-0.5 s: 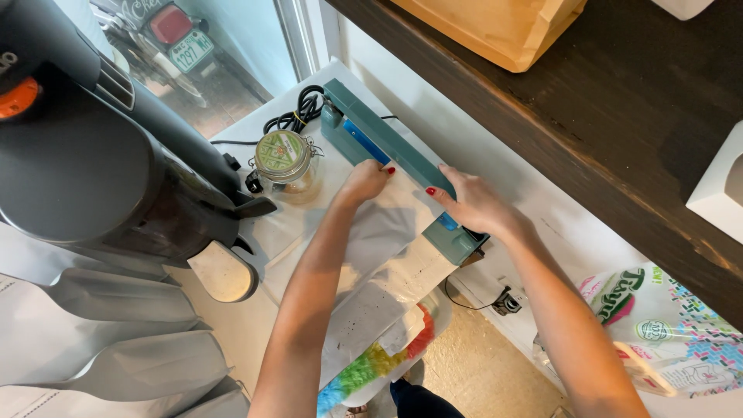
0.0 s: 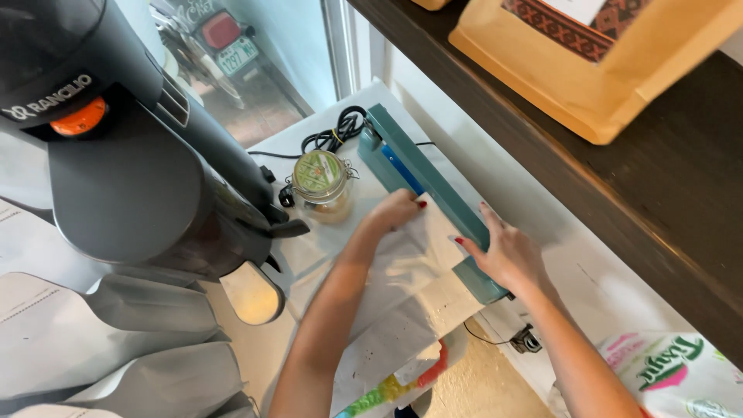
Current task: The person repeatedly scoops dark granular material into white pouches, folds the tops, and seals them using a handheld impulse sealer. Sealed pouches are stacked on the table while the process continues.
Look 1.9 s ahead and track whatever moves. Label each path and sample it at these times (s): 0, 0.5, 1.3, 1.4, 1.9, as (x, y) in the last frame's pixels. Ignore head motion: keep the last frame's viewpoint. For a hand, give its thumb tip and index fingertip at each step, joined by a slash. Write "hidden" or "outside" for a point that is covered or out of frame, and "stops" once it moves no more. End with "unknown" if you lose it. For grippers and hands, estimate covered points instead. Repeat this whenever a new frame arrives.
white pouch: (409, 253) (412, 252) (416, 259) (416, 291) (338, 363)
teal impulse sealer: (435, 195) (432, 193) (458, 221) (454, 233) (434, 252)
left hand: (424, 206)/(423, 211) (425, 204)/(423, 210) (414, 214)/(411, 220) (422, 240)/(423, 248) outside/(339, 341)
right hand: (460, 240)/(480, 204) (455, 236)/(479, 197) (531, 207)/(536, 178) (520, 251)/(511, 223) (337, 327)/(357, 296)

